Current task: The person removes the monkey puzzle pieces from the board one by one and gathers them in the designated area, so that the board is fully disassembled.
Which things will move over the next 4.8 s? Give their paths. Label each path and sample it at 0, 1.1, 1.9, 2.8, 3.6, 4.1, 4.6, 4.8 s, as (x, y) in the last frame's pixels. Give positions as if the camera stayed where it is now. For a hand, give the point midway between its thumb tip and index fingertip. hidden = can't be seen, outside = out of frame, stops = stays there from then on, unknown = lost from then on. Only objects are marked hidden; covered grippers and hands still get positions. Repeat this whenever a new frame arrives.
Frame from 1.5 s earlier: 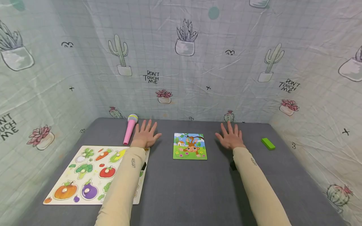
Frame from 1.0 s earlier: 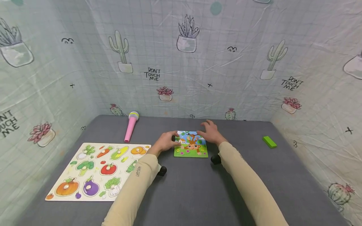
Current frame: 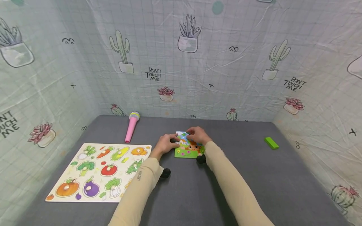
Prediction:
sky and leaves corner puzzle piece: (182, 135) (182, 135) (205, 129) (213, 131) stops
right hand: (185, 135) (182, 135) (206, 128) (213, 133) (206, 130) (188, 136) (185, 138) (185, 138)

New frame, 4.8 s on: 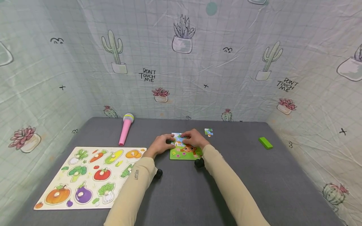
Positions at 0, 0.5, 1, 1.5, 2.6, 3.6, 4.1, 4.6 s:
blue and brown edge puzzle piece: (184, 137) (184, 137) (185, 137) (188, 137) (205, 130) (219, 132) stops
right hand: (180, 139) (181, 140) (182, 138) (186, 138) (206, 130) (221, 132) stops

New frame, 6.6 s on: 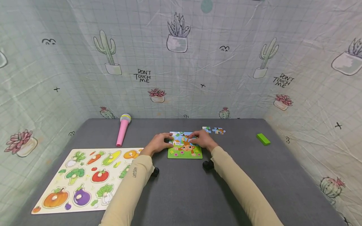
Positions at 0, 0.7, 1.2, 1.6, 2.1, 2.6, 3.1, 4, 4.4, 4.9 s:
tree branch corner puzzle piece: (194, 136) (193, 135) (195, 134) (215, 127) (231, 129) stops
right hand: (189, 141) (188, 139) (191, 134) (216, 126) (231, 130) (232, 131) (231, 133) (230, 130) (205, 129) (178, 140)

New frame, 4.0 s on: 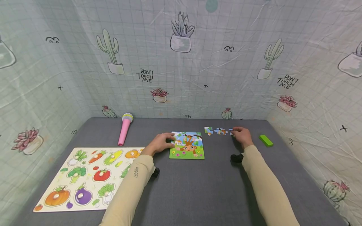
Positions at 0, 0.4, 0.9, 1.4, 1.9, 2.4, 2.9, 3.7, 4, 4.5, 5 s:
white house edge puzzle piece: (178, 144) (178, 144) (178, 144) (178, 144) (178, 144) (178, 144) (178, 144) (184, 144) (183, 144) (198, 140) (213, 143)
right hand: (232, 131) (208, 130) (181, 140) (178, 144) (178, 144) (178, 144) (176, 145) (181, 145) (181, 145) (196, 141) (212, 143)

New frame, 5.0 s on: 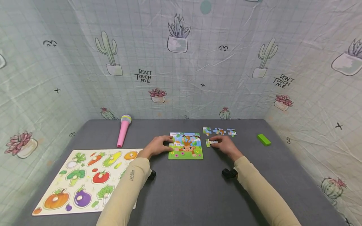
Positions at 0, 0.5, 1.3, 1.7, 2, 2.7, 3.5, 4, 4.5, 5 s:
right hand: (210, 143) (209, 138) (209, 141) (209, 141) (208, 140) (185, 141) (183, 145) stops

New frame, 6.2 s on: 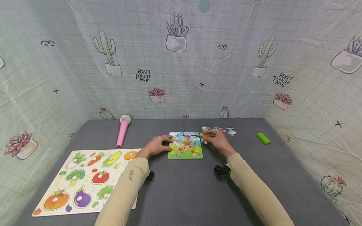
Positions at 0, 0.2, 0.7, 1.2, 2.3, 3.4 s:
monkey face puzzle piece: (204, 138) (214, 137) (222, 139) stops
right hand: (203, 136) (212, 134) (222, 136) (220, 138) (221, 138) (192, 144)

